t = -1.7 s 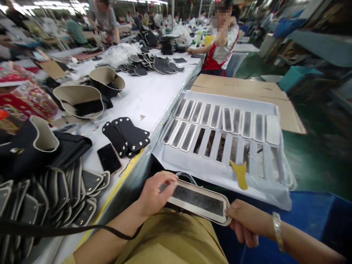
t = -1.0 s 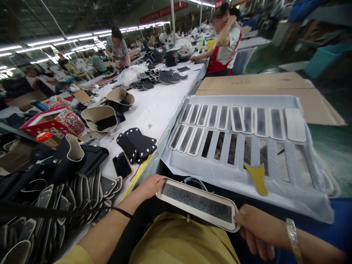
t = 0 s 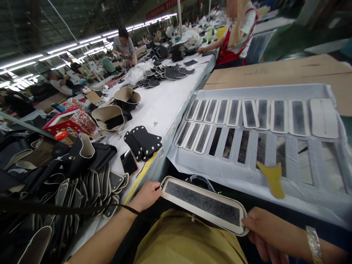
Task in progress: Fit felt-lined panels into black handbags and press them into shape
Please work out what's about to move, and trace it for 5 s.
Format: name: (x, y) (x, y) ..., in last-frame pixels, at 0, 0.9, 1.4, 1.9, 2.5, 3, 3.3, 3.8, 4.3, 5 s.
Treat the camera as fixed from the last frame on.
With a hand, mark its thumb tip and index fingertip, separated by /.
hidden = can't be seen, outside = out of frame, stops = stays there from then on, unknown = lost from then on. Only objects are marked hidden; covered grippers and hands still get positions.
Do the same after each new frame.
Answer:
left hand: (162, 190)/(162, 196) (164, 184)/(159, 192) (164, 180)/(162, 192) (164, 185)/(158, 193) (163, 188)/(157, 194) (163, 183)/(159, 194) (161, 190)/(158, 192) (162, 187)/(159, 190) (163, 182)/(161, 191) (167, 183)/(160, 187)
right hand: (243, 221)/(254, 245) (235, 219)/(251, 243) (242, 219)/(252, 243) (241, 221)/(253, 245) (242, 220)/(253, 244) (241, 220)/(252, 242) (240, 220)/(251, 241) (241, 220)/(250, 240) (240, 220)/(251, 241) (237, 218)/(247, 238)

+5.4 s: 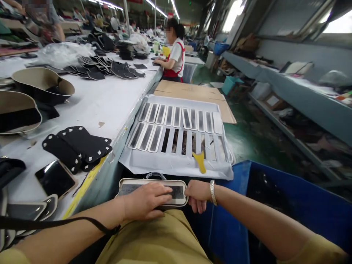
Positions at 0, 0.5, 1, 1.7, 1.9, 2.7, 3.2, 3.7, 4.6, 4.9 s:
black handbag with cream-edged felt-lined panel: (153, 193) (148, 193) (146, 192) (147, 192) (147, 192) (147, 192) (147, 191) (147, 190) (152, 193) (153, 193)
left hand: (161, 215)/(169, 200) (172, 205)/(178, 196) (168, 212)/(176, 197) (167, 219)/(176, 202) (168, 218)/(176, 202) (168, 215)/(174, 201) (168, 214)/(174, 200) (168, 214)/(174, 200) (113, 185)/(114, 184) (120, 186)/(117, 185)
right hand: (183, 197)/(189, 206) (182, 180)/(187, 204) (181, 199)/(185, 204) (186, 192)/(185, 202) (186, 191)/(185, 202) (180, 192)/(186, 201) (181, 195)/(186, 204) (182, 187)/(184, 201) (178, 188)/(185, 197) (178, 189)/(184, 199)

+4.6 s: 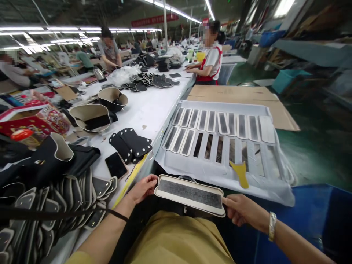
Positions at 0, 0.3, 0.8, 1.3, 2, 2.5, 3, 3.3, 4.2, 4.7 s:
left hand: (157, 179)/(156, 179) (161, 181)/(158, 180) (163, 180)/(164, 171) (181, 194)/(186, 194) (203, 191)/(206, 191) (203, 192)/(207, 192) (201, 193)/(207, 199) (202, 197)/(211, 198) (186, 185)/(193, 185) (188, 187)/(194, 188)
right hand: (218, 196)/(226, 209) (218, 199)/(225, 211) (222, 199)/(226, 194) (202, 203)/(196, 194) (218, 194)/(215, 194) (218, 195)/(216, 198) (218, 198)/(219, 201) (219, 201)/(217, 201) (207, 185)/(206, 189) (204, 190)/(202, 188)

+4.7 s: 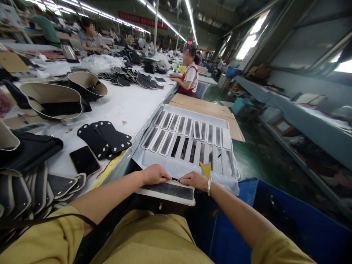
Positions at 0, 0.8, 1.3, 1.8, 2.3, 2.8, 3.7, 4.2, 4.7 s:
left hand: (166, 180)/(171, 182) (168, 187)/(168, 184) (163, 182)/(166, 184) (153, 176)/(159, 176) (151, 177)/(159, 180) (150, 177)/(157, 181) (143, 175)/(151, 176) (142, 175)/(150, 175) (138, 173)/(144, 174)
right hand: (180, 182)/(178, 182) (175, 182)/(175, 187) (170, 182)/(175, 188) (169, 180)/(171, 185) (163, 179)/(164, 183) (159, 178)/(160, 182) (156, 176)/(157, 181) (148, 175)/(151, 180) (148, 174)/(152, 180)

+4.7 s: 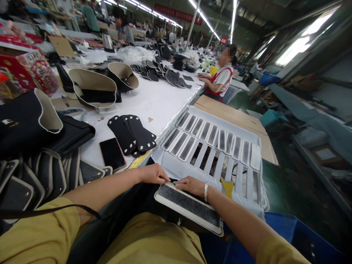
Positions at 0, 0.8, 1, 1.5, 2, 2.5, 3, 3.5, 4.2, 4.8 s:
black handbag with cream-edged felt-lined panel: (187, 206) (187, 205) (189, 207) (191, 207) (192, 208) stops
right hand: (175, 187)/(175, 192) (170, 185)/(167, 187) (180, 190)/(173, 187) (214, 208)/(202, 200) (218, 207)/(210, 199) (225, 240)/(221, 240) (226, 237)/(221, 237) (223, 237)/(222, 238) (217, 258)/(213, 238) (213, 254)/(209, 233)

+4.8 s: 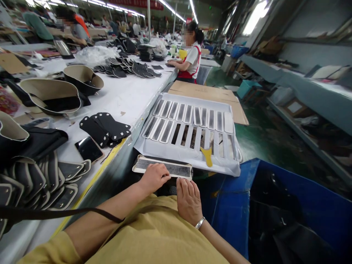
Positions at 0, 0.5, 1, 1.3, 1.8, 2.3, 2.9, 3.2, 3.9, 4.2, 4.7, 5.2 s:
black handbag with cream-edged felt-lined panel: (163, 169) (163, 167) (162, 167) (162, 167) (161, 165) (161, 165) (160, 164) (160, 164) (161, 165) (161, 163) stops
left hand: (170, 177)/(168, 178) (168, 175)/(167, 175) (157, 171)/(156, 174) (157, 172)/(156, 174) (149, 170)/(148, 167) (146, 168)/(146, 170) (136, 167)/(136, 167) (136, 166)/(136, 167) (138, 170)/(136, 170) (137, 168)/(136, 169) (136, 167)/(135, 166) (134, 164)/(134, 167)
right hand: (181, 192)/(177, 180) (175, 189)/(169, 177) (173, 189)/(168, 175) (169, 187)/(164, 174) (164, 184)/(161, 170) (160, 184)/(156, 171) (153, 180)/(150, 169) (148, 179)/(145, 168) (155, 178)/(148, 170) (154, 176)/(148, 171) (151, 177)/(146, 170) (142, 177)/(140, 168)

